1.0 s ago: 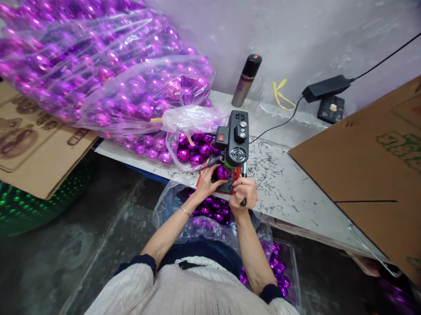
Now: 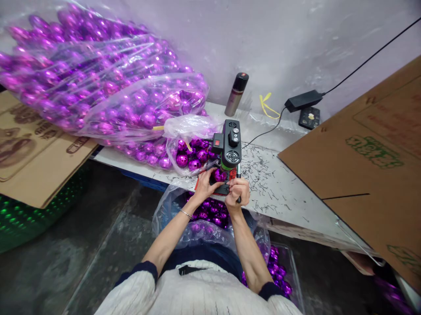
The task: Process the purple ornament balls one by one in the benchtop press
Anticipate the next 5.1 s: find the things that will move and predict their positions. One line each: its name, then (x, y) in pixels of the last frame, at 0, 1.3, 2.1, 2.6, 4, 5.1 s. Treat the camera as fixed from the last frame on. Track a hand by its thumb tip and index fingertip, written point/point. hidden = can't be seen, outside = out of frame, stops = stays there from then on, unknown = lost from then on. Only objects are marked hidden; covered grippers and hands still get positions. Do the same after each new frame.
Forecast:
purple ornament ball: (220, 175) (226, 186) (226, 186) (226, 186) hidden hidden
purple ornament ball: (194, 164) (193, 165) (212, 189) (208, 187) (215, 173) (220, 176)
black press lever handle: (238, 199) (245, 194) (246, 194) (245, 194) (244, 186) (241, 200)
left hand: (223, 182)/(217, 169) (201, 169)/(192, 156) (217, 194)/(213, 182) (210, 189)/(207, 182) (222, 180)/(215, 167) (225, 185)/(220, 169)
right hand: (235, 189)/(228, 192) (240, 180)/(232, 187) (241, 179)/(233, 185) (239, 181)/(231, 186) (220, 220)/(218, 211) (235, 185)/(231, 189)

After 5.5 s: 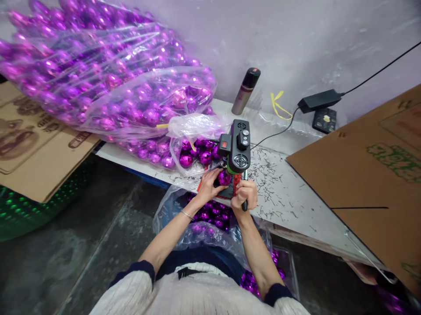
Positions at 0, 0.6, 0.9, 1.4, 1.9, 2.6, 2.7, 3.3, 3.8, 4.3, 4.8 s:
purple ornament ball: (224, 179) (224, 177) (218, 202) hidden hidden hidden hidden hidden hidden hidden hidden
purple ornament ball: (205, 157) (205, 157) (205, 157) (206, 158) (205, 171) (222, 177) (222, 178) (224, 177) (223, 178) (223, 176) (226, 214)
black press lever handle: (244, 205) (261, 189) (254, 199) (252, 200) (252, 200) (252, 204) (252, 204) (245, 208) (243, 208) (242, 206) (249, 204)
left hand: (229, 187)/(224, 170) (229, 185)/(223, 168) (221, 214)/(216, 193) (206, 161)/(211, 151) (204, 171)/(202, 162) (225, 184)/(219, 169) (225, 186)/(220, 170) (227, 186)/(222, 169) (228, 187)/(222, 170) (227, 185)/(222, 169) (217, 216)/(217, 199)
right hand: (240, 192)/(236, 194) (253, 175)/(244, 181) (249, 192)/(241, 194) (250, 192)/(241, 196) (250, 190)/(242, 196) (249, 192)/(240, 196) (248, 193)/(240, 196) (244, 196)/(236, 200) (242, 199)/(234, 201) (243, 199)/(233, 201) (246, 190)/(237, 198)

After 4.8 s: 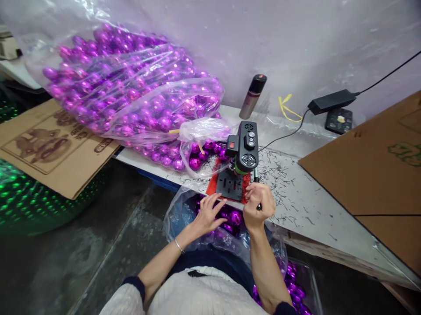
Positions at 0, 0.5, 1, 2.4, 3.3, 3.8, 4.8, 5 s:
purple ornament ball: (195, 163) (198, 159) (218, 177) (232, 179) (232, 180) (230, 206) hidden hidden
purple ornament ball: hidden hidden hidden hidden hidden hidden (214, 170) (222, 178)
black press lever handle: (259, 207) (257, 207) (256, 207) (253, 208) (248, 206) (258, 207) stops
left hand: (226, 219)/(226, 201) (198, 168)/(199, 154) (221, 179)/(217, 170) (236, 188)/(229, 174) (236, 187)/(228, 174) (228, 222)/(224, 191) (211, 167)/(209, 161) (222, 178)/(217, 171)
right hand: (254, 191)/(245, 198) (252, 191)/(245, 199) (251, 191)/(245, 200) (250, 197)/(242, 201) (246, 201)/(239, 203) (253, 190)/(246, 199) stops

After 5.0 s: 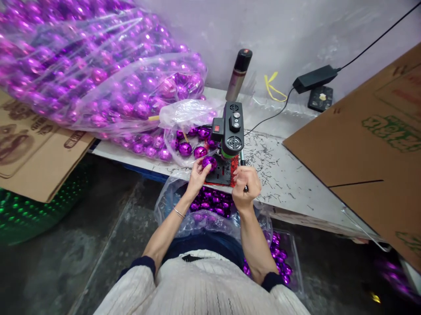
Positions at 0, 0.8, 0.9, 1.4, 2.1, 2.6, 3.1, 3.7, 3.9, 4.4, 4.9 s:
purple ornament ball: (209, 164) (221, 164) (221, 165) (222, 164) (221, 163) (221, 164) (220, 165) (213, 185) (201, 209) hidden hidden
purple ornament ball: (200, 153) (200, 153) (200, 153) (200, 153) (200, 153) (200, 153) (200, 153) (200, 153) (195, 154) (200, 149) (215, 162)
black press lever handle: (246, 188) (254, 182) (255, 182) (253, 184) (245, 189) (242, 191) (239, 191) (252, 182) (250, 183) (249, 185) (255, 178)
left hand: (210, 164)/(206, 158) (225, 173)/(218, 158) (224, 174)/(218, 159) (224, 175)/(220, 158) (224, 174)/(219, 159) (224, 174)/(219, 159) (224, 174)/(219, 158) (218, 199)/(210, 174) (195, 156)/(192, 149) (205, 148)/(200, 142) (220, 168)/(212, 156)
right hand: (240, 173)/(233, 182) (247, 165)/(238, 175) (247, 166)/(238, 175) (246, 168)/(239, 177) (240, 175)/(234, 183) (238, 182)/(232, 186) (238, 184)/(231, 186) (249, 165)/(238, 176) (246, 167)/(236, 178) (244, 169)/(235, 178) (250, 161)/(240, 172)

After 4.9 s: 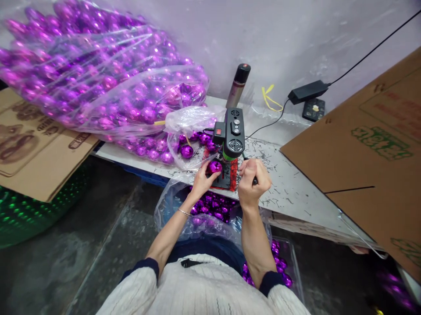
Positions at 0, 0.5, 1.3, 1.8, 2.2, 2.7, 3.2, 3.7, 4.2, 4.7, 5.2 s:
purple ornament ball: (215, 166) (220, 169) (222, 170) (221, 170) (221, 169) (214, 203) hidden hidden hidden hidden hidden
purple ornament ball: (187, 151) (187, 151) (187, 151) (187, 151) (187, 151) (187, 151) (186, 149) (205, 165) (216, 166) (222, 169) (221, 168)
black press lever handle: (254, 180) (254, 183) (241, 193) (240, 194) (238, 192) (249, 187) (246, 188) (252, 184) (251, 184) (250, 187) (241, 193)
left hand: (220, 172)/(212, 160) (224, 176)/(218, 161) (224, 176)/(219, 162) (225, 177)/(219, 162) (224, 176)/(219, 162) (215, 209)/(214, 194) (192, 151)/(188, 144) (204, 164)/(202, 159) (220, 172)/(212, 160) (225, 178)/(218, 162) (225, 178)/(219, 162)
right hand: (249, 164)/(239, 174) (247, 167)/(238, 176) (237, 183)/(231, 187) (237, 186)/(231, 188) (236, 185)/(229, 189) (245, 171)/(235, 181) (242, 173)/(234, 181) (246, 169)/(237, 179) (246, 169)/(238, 178) (243, 172)/(236, 180) (237, 183)/(231, 187)

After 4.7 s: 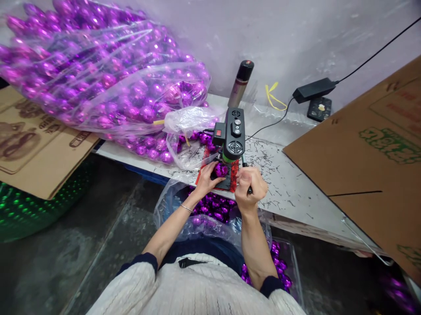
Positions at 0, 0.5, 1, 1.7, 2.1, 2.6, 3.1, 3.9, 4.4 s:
purple ornament ball: (222, 170) (221, 170) (221, 170) (217, 194) hidden hidden hidden hidden hidden
purple ornament ball: hidden hidden hidden hidden hidden hidden (211, 144) (205, 160) (217, 167)
black press lever handle: (249, 190) (240, 195) (239, 196) (248, 189) (244, 191) (244, 192) (243, 191) (254, 183) (254, 183)
left hand: (225, 179)/(218, 162) (224, 178)/(219, 162) (224, 177)/(219, 162) (220, 204)/(215, 184) (209, 139)/(207, 142) (217, 145)/(215, 152) (216, 145)/(215, 148) (202, 157)/(202, 153) (222, 173)/(216, 161)
right hand: (243, 174)/(235, 182) (236, 185)/(231, 189) (237, 187)/(230, 189) (244, 172)/(235, 182) (239, 177)/(231, 185) (239, 177)/(231, 184) (239, 178)/(231, 185) (248, 167)/(238, 178) (248, 167)/(239, 178)

